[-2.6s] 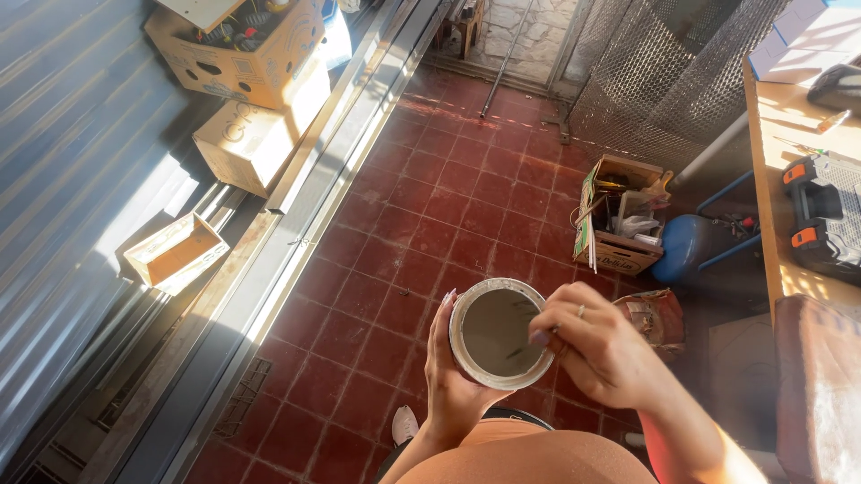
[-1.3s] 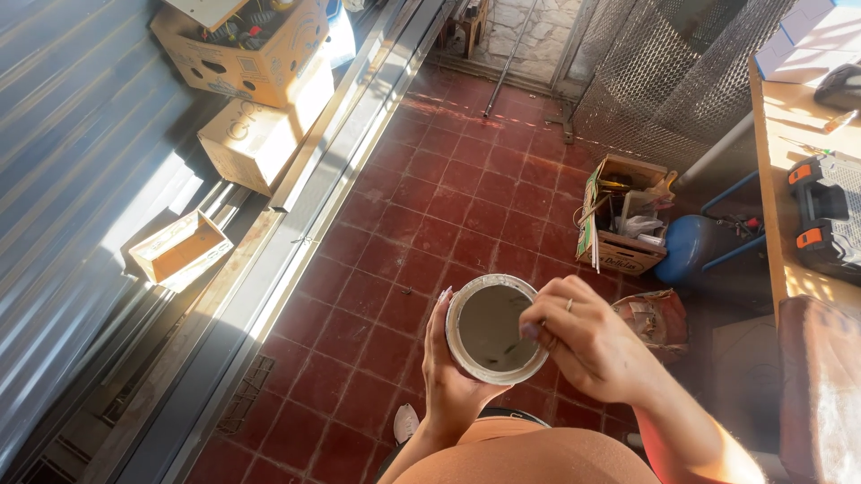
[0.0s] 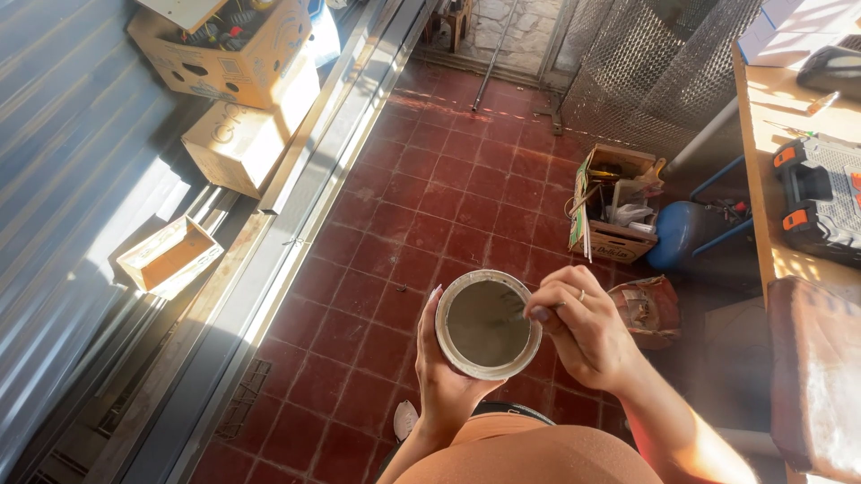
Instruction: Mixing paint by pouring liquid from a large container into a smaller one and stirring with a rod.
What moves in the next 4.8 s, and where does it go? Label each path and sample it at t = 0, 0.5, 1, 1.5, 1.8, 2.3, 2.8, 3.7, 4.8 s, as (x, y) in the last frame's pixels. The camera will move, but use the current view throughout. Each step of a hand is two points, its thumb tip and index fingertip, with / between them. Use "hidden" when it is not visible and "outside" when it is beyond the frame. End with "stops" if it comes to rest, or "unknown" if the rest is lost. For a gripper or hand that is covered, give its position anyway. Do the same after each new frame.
small white paint container: (488, 324) (488, 327) (491, 327) (494, 325) (492, 324) (499, 328) (497, 335) (491, 338) (522, 306)
thin metal stirring rod: (517, 316) (506, 341) (511, 319) (519, 312) (515, 314) (533, 317) (518, 353) (503, 351) (561, 311)
left hand: (516, 358)/(433, 300) (519, 359)/(433, 301) (514, 352)/(438, 302) (516, 348)/(439, 302) (516, 349)/(439, 300) (519, 350)/(443, 305) (515, 357)/(442, 311) (509, 360)/(444, 321) (512, 313)/(462, 294)
right hand: (542, 309)/(532, 315) (538, 325)/(528, 334) (536, 325)/(522, 328) (543, 320)/(532, 320) (538, 325)/(527, 324) (562, 328)/(549, 329) (561, 349)/(545, 353) (549, 356)/(531, 354) (595, 350)/(577, 330)

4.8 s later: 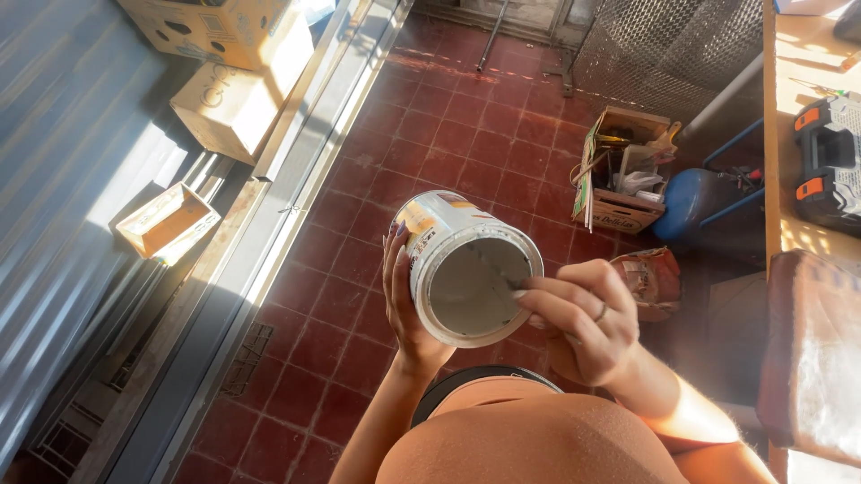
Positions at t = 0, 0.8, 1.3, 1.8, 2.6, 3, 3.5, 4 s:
small white paint container: (470, 270) (513, 279) (534, 292) (535, 294) (464, 294) (409, 290) (346, 296) (314, 308)
thin metal stirring rod: (503, 276) (559, 298) (565, 322) (582, 301) (511, 307) (412, 318) (334, 324) (308, 324)
left hand: (461, 278)/(403, 257) (497, 286)/(447, 264) (519, 297)/(470, 277) (520, 300)/(472, 281) (452, 299)/(396, 279) (423, 305)/(345, 277) (351, 301)/(283, 271) (326, 312)/(253, 279)
right hand: (534, 317)/(520, 296) (601, 326)/(581, 315) (618, 338)/(592, 329) (618, 322)/(595, 308) (546, 323)/(531, 316) (449, 336)/(438, 324) (359, 342)/(359, 338) (321, 333)/(321, 322)

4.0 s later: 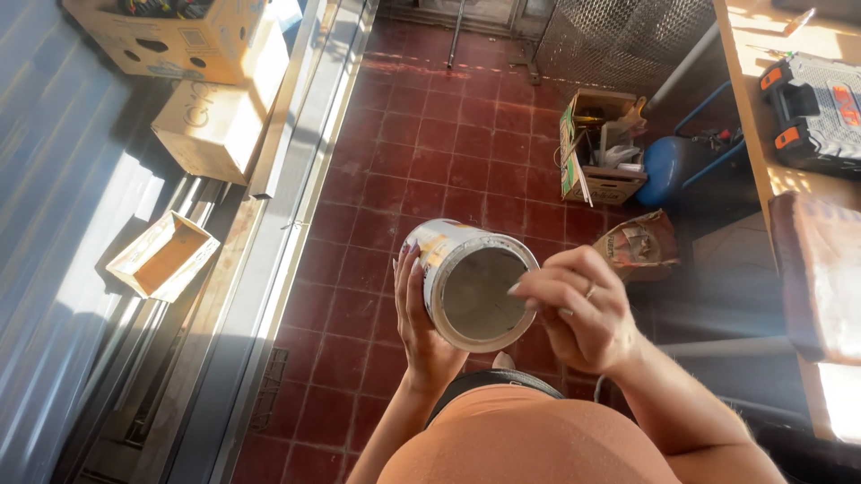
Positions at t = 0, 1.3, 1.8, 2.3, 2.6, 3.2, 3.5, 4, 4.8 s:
small white paint container: (475, 286) (483, 230) (526, 149) (562, 103) (563, 92) (516, 8) outside outside (556, 10)
thin metal stirring rod: (509, 294) (502, 234) (549, 132) (591, 79) (599, 76) outside outside outside outside
left hand: (475, 291)/(418, 266) (482, 241)/(429, 211) (523, 158)/(480, 133) (565, 114)/(521, 86) (565, 106)/(522, 76) (513, 24)/outside outside outside (555, 33)/outside
right hand: (533, 299)/(518, 292) (541, 233)/(525, 237) (575, 134)/(560, 134) (631, 84)/(617, 84) (629, 69)/(615, 73) outside outside outside outside

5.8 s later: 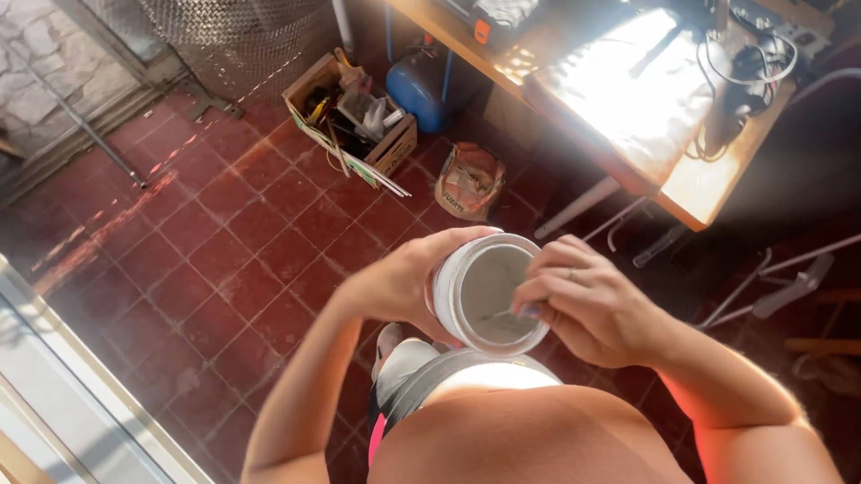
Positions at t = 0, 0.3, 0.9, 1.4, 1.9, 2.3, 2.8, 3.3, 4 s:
small white paint container: (492, 294) (488, 286) (430, 230) (414, 212) (400, 200) (403, 207) (428, 222) (540, 287) (799, 471)
thin metal stirring rod: (504, 315) (531, 277) (440, 240) (448, 186) (400, 206) (437, 207) (424, 212) (590, 297) outside
left hand: (464, 351)/(497, 227) (403, 299)/(533, 236) (338, 233)/(478, 192) (330, 201)/(473, 187) (321, 182)/(462, 184) (329, 186)/(466, 198) (354, 199)/(491, 214) (464, 257)/(608, 276) (714, 425)/outside
right hand: (525, 302)/(511, 306) (570, 298)/(552, 289) (484, 262)/(471, 255) (474, 205)/(464, 203) (440, 222)/(430, 222) (459, 219)/(451, 217) (443, 226)/(431, 222) (623, 320)/(598, 305) outside

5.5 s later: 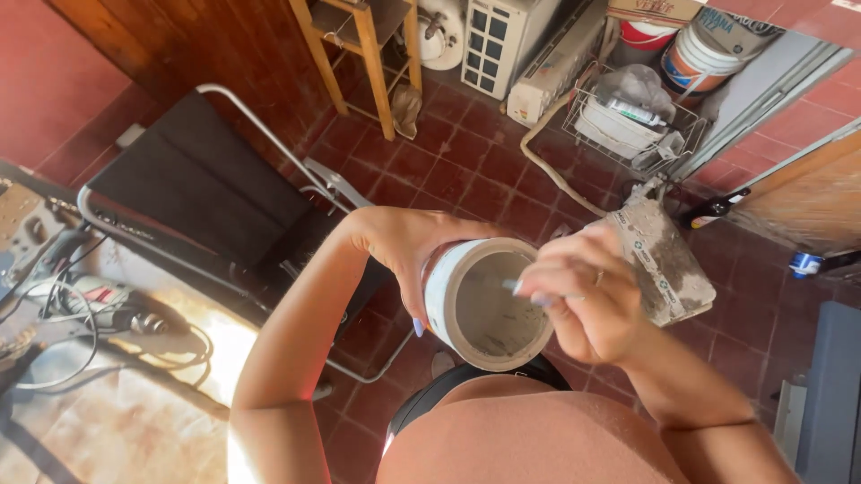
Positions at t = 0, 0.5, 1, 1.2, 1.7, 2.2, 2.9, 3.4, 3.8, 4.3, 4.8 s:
small white paint container: (490, 304) (546, 143) (600, 42) (591, 7) outside outside outside outside outside outside outside
thin metal stirring rod: (509, 284) (581, 127) outside outside outside outside outside outside outside outside outside
left hand: (422, 331)/(512, 264) (491, 164)/(563, 102) (551, 59)/(613, 7) (544, 22)/outside outside outside outside outside outside outside outside
right hand: (538, 294)/(521, 285) (603, 115)/(588, 128) outside/(629, 1) outside outside outside outside outside outside outside outside

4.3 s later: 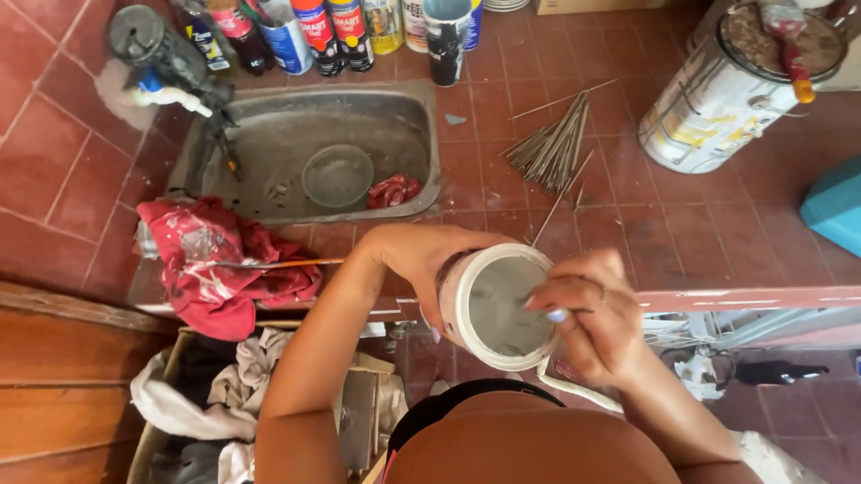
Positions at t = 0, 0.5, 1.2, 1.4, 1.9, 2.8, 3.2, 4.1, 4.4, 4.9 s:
small white paint container: (500, 305) (535, 301) (555, 283) (556, 283) (563, 280) (556, 289) (562, 286) (558, 292) stops
thin metal stirring rod: (522, 300) (574, 296) (584, 249) (579, 292) (584, 258) (601, 267) (585, 273) (582, 253) (583, 302) (595, 285)
left hand: (435, 341)/(530, 257) (469, 332)/(558, 248) (492, 318)/(572, 234) (494, 316)/(574, 231) (504, 315)/(585, 228) (492, 323)/(576, 237) (497, 325)/(581, 235) (491, 327)/(573, 234) (496, 328)/(577, 235) (490, 327)/(567, 232)
right hand: (555, 310)/(532, 301) (604, 293)/(586, 292) (613, 253)/(596, 251) (626, 284)/(607, 287) (623, 259)/(602, 260) (622, 261)/(611, 265) (621, 272)/(600, 274) (619, 265)/(600, 264) (609, 302)/(577, 302) (617, 281)/(601, 280)

